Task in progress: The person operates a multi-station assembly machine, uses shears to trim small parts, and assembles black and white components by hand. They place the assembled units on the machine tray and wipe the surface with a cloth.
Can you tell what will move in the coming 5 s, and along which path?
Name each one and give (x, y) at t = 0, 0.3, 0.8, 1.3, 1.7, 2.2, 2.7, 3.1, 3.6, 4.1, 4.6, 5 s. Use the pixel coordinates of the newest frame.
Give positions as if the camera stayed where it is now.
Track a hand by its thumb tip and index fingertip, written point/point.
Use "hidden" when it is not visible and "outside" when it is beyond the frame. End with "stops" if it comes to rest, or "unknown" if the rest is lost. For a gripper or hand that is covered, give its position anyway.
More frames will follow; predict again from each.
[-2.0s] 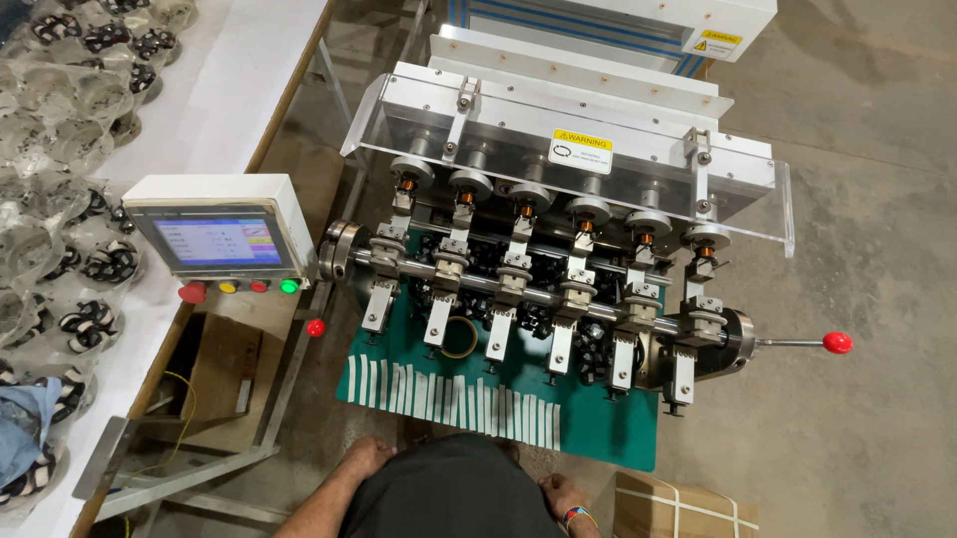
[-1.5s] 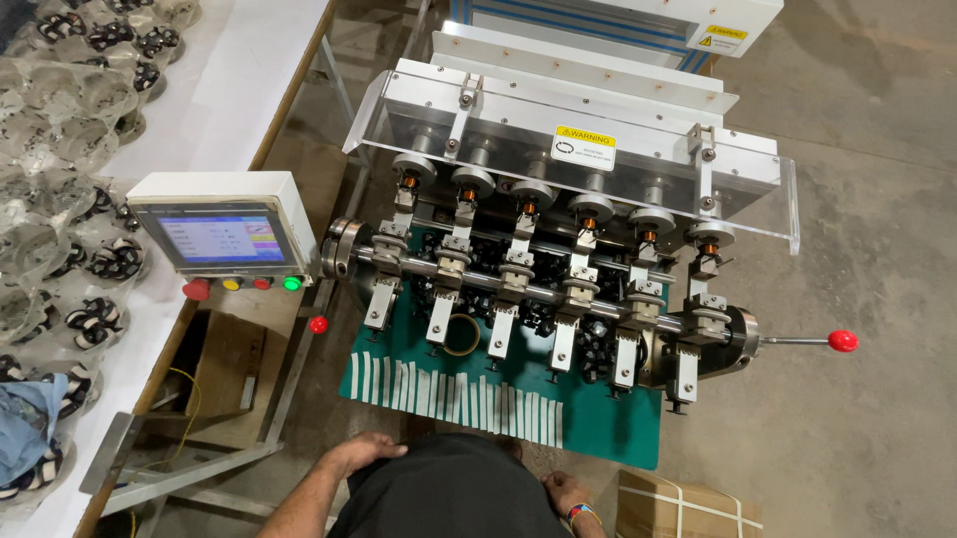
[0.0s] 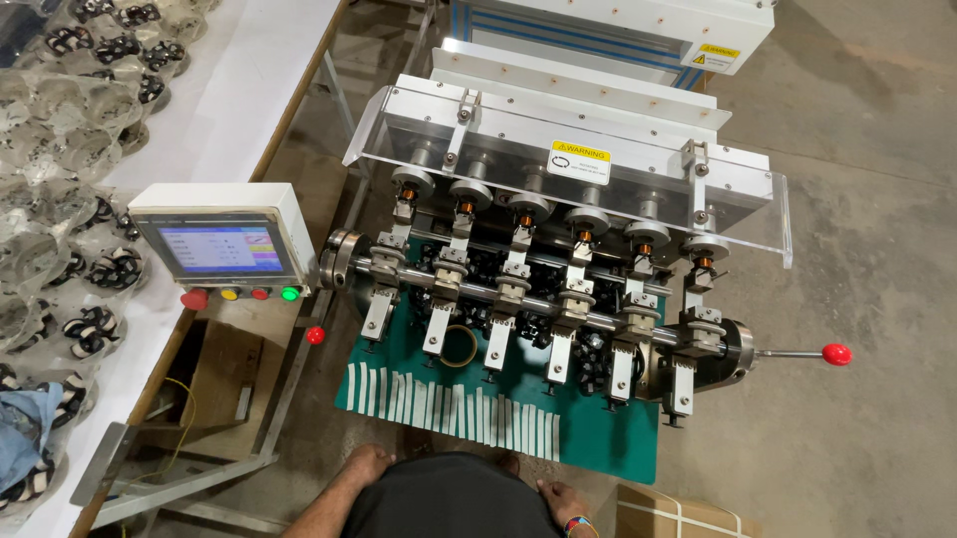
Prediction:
lever with red ball knob: (316, 335) (316, 335) (316, 335) (316, 335) (316, 335) (316, 335) (316, 335) (314, 335) (318, 319) (312, 316) (317, 316) (323, 317)
steel lever with red ball knob: (818, 354) (818, 354) (818, 354) (818, 354) (818, 354) (818, 354) (818, 354) (817, 356) (781, 359) (775, 360) stops
left hand: (400, 454)/(390, 466) (399, 454)/(390, 461) (399, 456)/(391, 466) (401, 454)/(392, 465) (400, 454)/(392, 464) (401, 453)/(393, 462) (299, 390)/(303, 399) (310, 308)/(315, 315) (324, 293)/(335, 316) (322, 298)/(329, 325) (325, 295)/(333, 325) (327, 299)/(341, 325)
right hand: (533, 472)/(541, 490) (534, 474)/(541, 487) (534, 480)/(540, 487) (533, 479)/(540, 491) (532, 480)/(540, 489) (532, 479)/(536, 488) (633, 478)/(626, 487) (855, 343)/(853, 345) (780, 323)/(798, 341) (781, 326)/(805, 351) (783, 326)/(802, 352) (784, 342)/(800, 377)

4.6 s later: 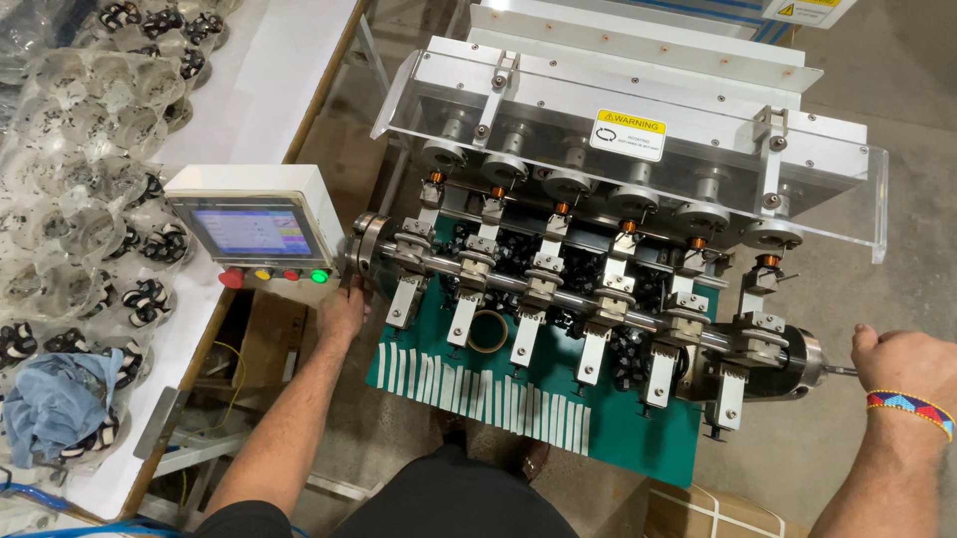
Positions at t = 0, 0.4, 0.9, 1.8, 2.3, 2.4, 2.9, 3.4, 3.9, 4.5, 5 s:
black-handled shears: hidden hidden hidden (673, 369) (633, 389) (625, 393) (585, 413) (517, 404) (500, 403) (495, 408) (496, 411)
lever with red ball knob: (348, 296) (355, 296) (354, 315) (344, 319) stops
steel lever with red ball knob: (846, 372) (842, 378) (901, 383) stops
left hand: (359, 273)/(367, 303) (362, 276)/(376, 301) (314, 280)/(357, 282) (414, 438)/(402, 456) (422, 432)/(412, 439) (424, 434)/(415, 442) (433, 431)/(423, 437) (423, 430)/(414, 435) (420, 429)/(415, 430) (419, 433)/(409, 434) (417, 434)/(411, 437)
right hand: (862, 329)/(883, 360) (861, 347)/(877, 388) (801, 371)/(779, 383) (658, 407)/(664, 401) (655, 337)/(667, 342) (663, 332)/(662, 337) (575, 413)/(596, 404) (501, 421)/(528, 405) (485, 419)/(509, 402) (484, 423)/(503, 408) (486, 425)/(505, 411)

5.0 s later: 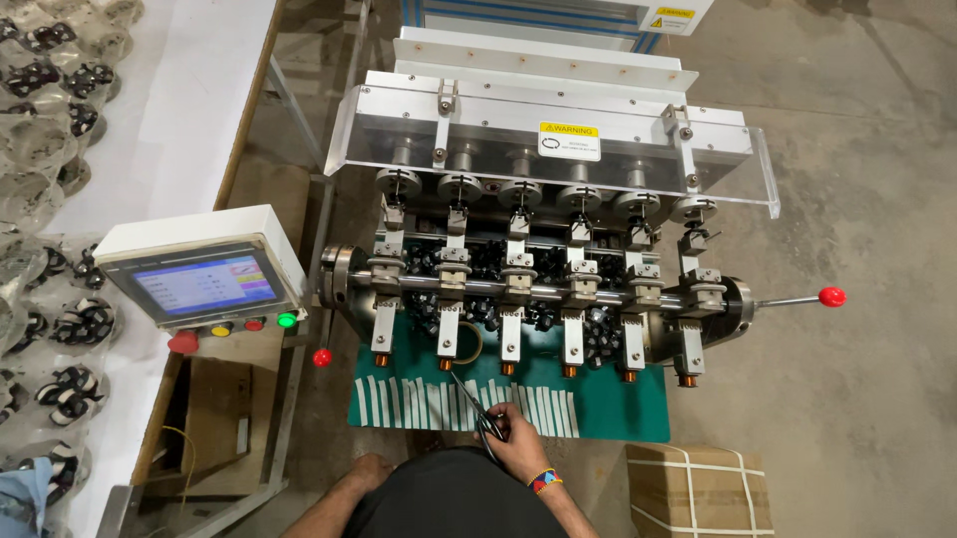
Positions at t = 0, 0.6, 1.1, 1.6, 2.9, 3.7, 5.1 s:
black-handled shears: (483, 417) (527, 430) (717, 403) (769, 280) (749, 299) (700, 311) (614, 284)
left hand: (404, 464)/(397, 470) (421, 462)/(410, 470) (563, 406)/(553, 412) (671, 245)/(656, 245) (633, 260)/(612, 262) (581, 257)/(581, 255) (533, 247)/(519, 247)
right hand: (477, 434)/(490, 415) (534, 447)/(534, 427) (720, 423)/(701, 388) (758, 297)/(760, 263) (744, 326)/(745, 279) (702, 327)/(695, 292) (626, 306)/(625, 265)

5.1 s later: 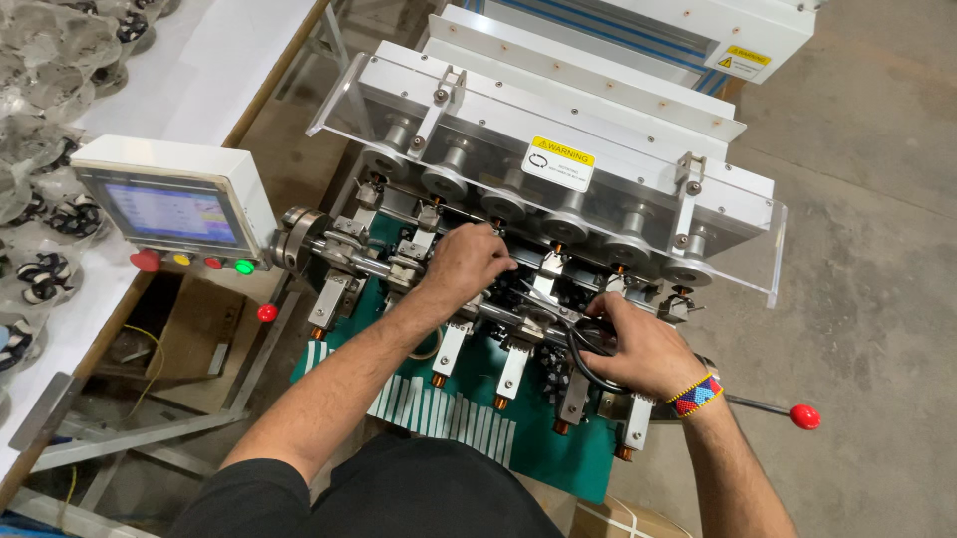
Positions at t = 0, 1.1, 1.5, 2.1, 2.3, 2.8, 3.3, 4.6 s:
black-handled shears: (577, 329) (530, 333) (486, 288) (474, 300) (468, 304) (423, 262) (422, 277) hidden
left hand: (514, 266)/(500, 261) (471, 245)/(471, 243) (440, 231)/(423, 230) (432, 227)/(428, 236) (433, 223)/(425, 223) (391, 202)/(375, 205) (396, 209)/(386, 213) (474, 485)/(463, 475)
right hand: (581, 355)/(598, 313) (537, 349)/(545, 315) (487, 310)/(511, 272) (486, 318)/(502, 292) (474, 323)/(490, 292) (416, 294)/(453, 255) (430, 294)/(449, 268) (580, 365)/(592, 360)

